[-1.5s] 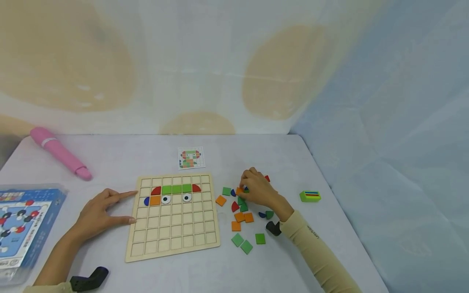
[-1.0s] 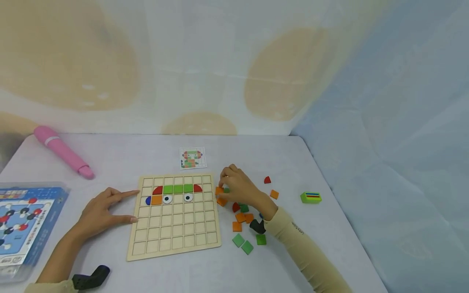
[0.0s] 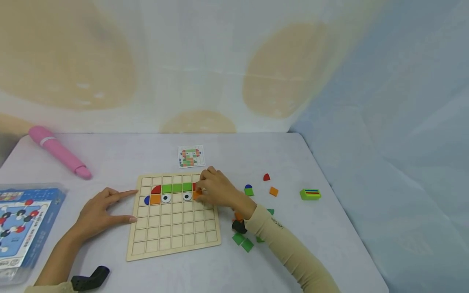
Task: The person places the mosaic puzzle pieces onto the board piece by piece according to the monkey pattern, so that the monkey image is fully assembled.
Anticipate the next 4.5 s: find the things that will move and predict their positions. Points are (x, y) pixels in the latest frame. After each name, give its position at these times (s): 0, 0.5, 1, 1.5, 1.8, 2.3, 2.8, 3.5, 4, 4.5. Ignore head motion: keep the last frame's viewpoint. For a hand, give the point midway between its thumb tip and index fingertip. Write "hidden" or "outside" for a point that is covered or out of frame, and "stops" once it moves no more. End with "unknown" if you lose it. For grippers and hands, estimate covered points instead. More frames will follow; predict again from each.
blue semicircle tile: (248, 186) (248, 186) (247, 186) (249, 187) (250, 187) (249, 185) (213, 191) (205, 195) stops
right hand: (199, 194) (248, 185) (248, 187) (251, 186) (251, 186) (248, 187) (213, 192) (208, 194) (208, 195) (226, 191)

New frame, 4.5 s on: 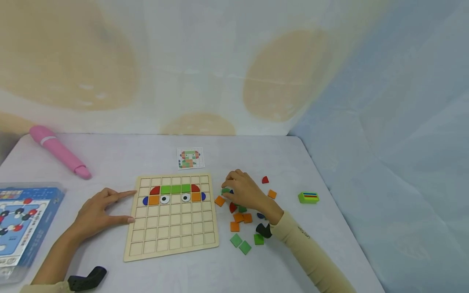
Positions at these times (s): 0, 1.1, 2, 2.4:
red quarter-circle tile: (232, 208) (232, 208) (231, 206) (214, 203)
right hand: (224, 192) (238, 195) (234, 209) (217, 205)

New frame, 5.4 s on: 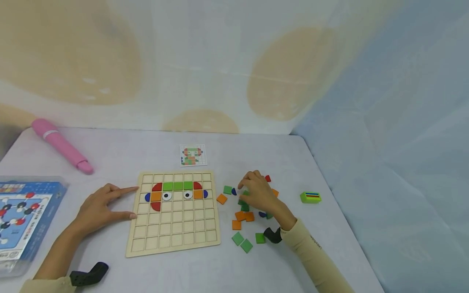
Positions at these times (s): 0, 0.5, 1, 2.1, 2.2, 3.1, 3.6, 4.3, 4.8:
lime green square tile: (246, 194) (246, 194) (247, 194) (165, 207) stops
right hand: (240, 194) (253, 198) (247, 196) (169, 208) (167, 208) (215, 196) (247, 201) (230, 191) (225, 191)

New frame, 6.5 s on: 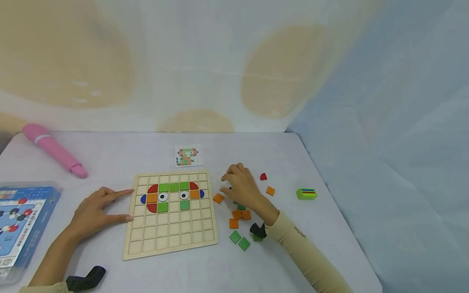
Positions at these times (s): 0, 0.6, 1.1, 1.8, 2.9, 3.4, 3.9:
red quarter-circle tile: (263, 177) (264, 178) (265, 178) (262, 179) (222, 190) (196, 202) (194, 202)
right hand: (223, 186) (266, 180) (268, 182) (262, 181) (221, 192) (196, 205) (193, 203)

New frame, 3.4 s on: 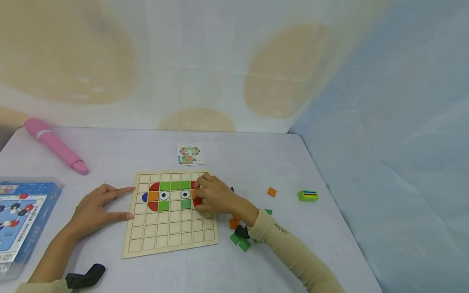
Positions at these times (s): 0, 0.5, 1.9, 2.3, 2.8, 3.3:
right hand: (197, 204) (194, 202) (239, 192) (236, 190) (236, 193) (234, 194)

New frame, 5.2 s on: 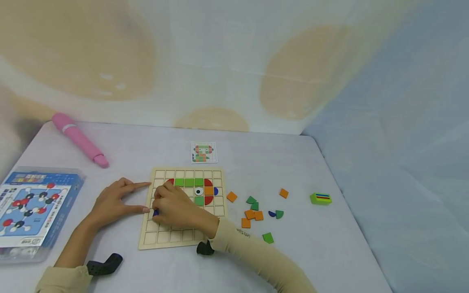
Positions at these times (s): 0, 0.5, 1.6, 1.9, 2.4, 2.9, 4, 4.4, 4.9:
dark green quarter-circle tile: (251, 200) (251, 200) (251, 200) (251, 200) (251, 200) (251, 198) (247, 201) (242, 198) (181, 210)
right hand: (156, 215) (156, 214) (187, 203) (231, 197) (251, 201) (250, 201) (249, 201) (243, 199) (184, 210)

